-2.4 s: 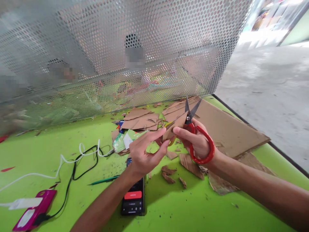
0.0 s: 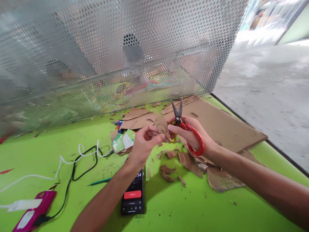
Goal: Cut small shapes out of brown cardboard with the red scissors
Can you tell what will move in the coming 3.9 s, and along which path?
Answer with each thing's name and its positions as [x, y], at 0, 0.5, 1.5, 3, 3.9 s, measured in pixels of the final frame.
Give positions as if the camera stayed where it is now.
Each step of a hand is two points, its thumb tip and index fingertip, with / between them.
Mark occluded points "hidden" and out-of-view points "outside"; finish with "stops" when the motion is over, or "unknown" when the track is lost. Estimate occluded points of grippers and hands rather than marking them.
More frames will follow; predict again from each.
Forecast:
red-handled scissors: [185, 130] [182, 133] [190, 130] [196, 128] [187, 132]
small brown cardboard piece: [162, 126] [153, 127] [157, 131] [148, 129] [169, 143]
left hand: [169, 135]/[159, 134] [162, 130]/[152, 133] [164, 131]/[162, 134] [158, 125]/[153, 124] [182, 146]/[178, 151]
right hand: [165, 128]/[168, 125] [162, 134]/[165, 128] [168, 130]/[169, 126] [171, 131]/[176, 129] [168, 138]/[166, 133]

